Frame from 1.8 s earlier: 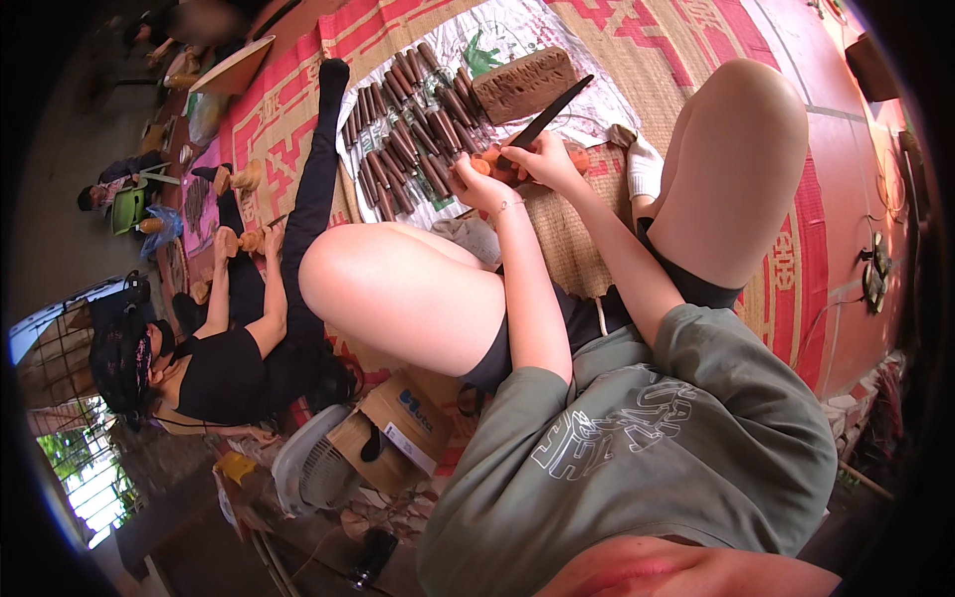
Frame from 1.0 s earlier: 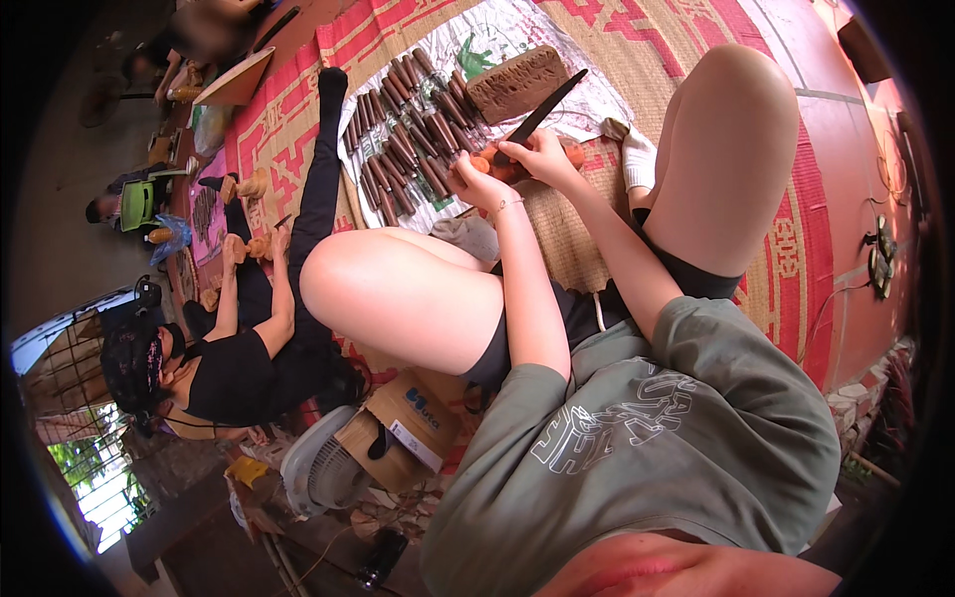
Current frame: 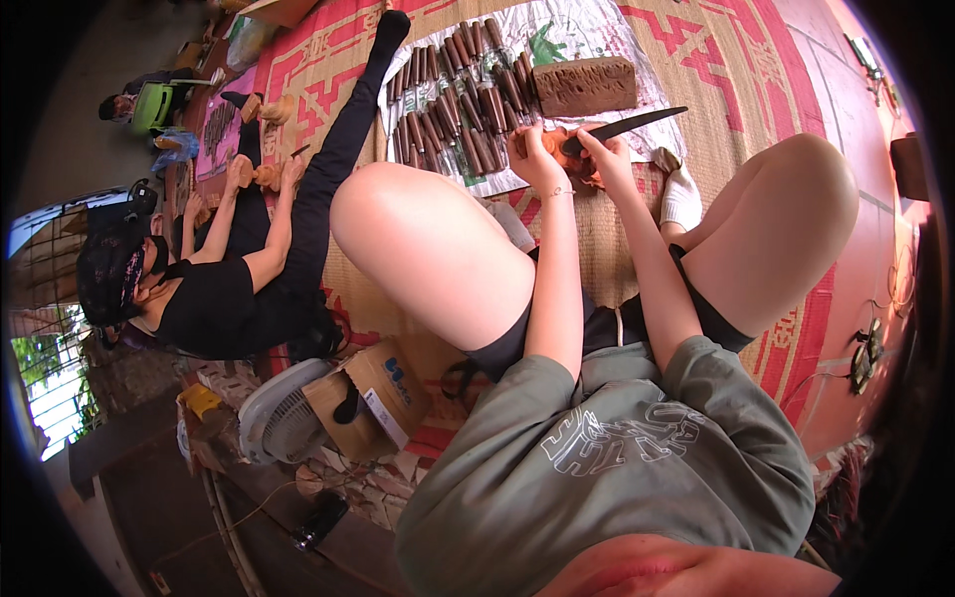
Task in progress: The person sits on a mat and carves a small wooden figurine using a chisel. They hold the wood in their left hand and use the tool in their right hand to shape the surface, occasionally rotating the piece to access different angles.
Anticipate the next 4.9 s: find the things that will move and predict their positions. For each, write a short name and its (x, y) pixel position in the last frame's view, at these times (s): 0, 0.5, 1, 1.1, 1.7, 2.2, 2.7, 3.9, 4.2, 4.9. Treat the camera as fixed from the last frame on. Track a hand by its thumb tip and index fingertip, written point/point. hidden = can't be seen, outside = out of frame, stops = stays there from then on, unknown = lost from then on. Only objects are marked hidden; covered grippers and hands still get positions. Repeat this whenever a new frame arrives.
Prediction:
orange-brown wooden figurine: (567, 152) (548, 155) (555, 153) (557, 152) (560, 151) (563, 150) (565, 150) (572, 150) (567, 152) (562, 153)
left hand: (533, 125)/(532, 133) (508, 134)/(512, 135) (516, 130)/(520, 132) (520, 128)/(522, 133) (524, 126)/(526, 132) (524, 126)/(526, 133) (528, 123)/(530, 131) (533, 121)/(532, 127) (528, 124)/(529, 131) (523, 128)/(526, 133)
right hand: (581, 131)/(577, 135) (563, 139)/(561, 140) (570, 140)/(568, 143) (574, 139)/(571, 140) (574, 139)/(569, 135) (575, 140)/(571, 134) (579, 140)/(575, 136) (582, 137)/(577, 129) (581, 139)/(576, 132) (573, 143)/(567, 138)

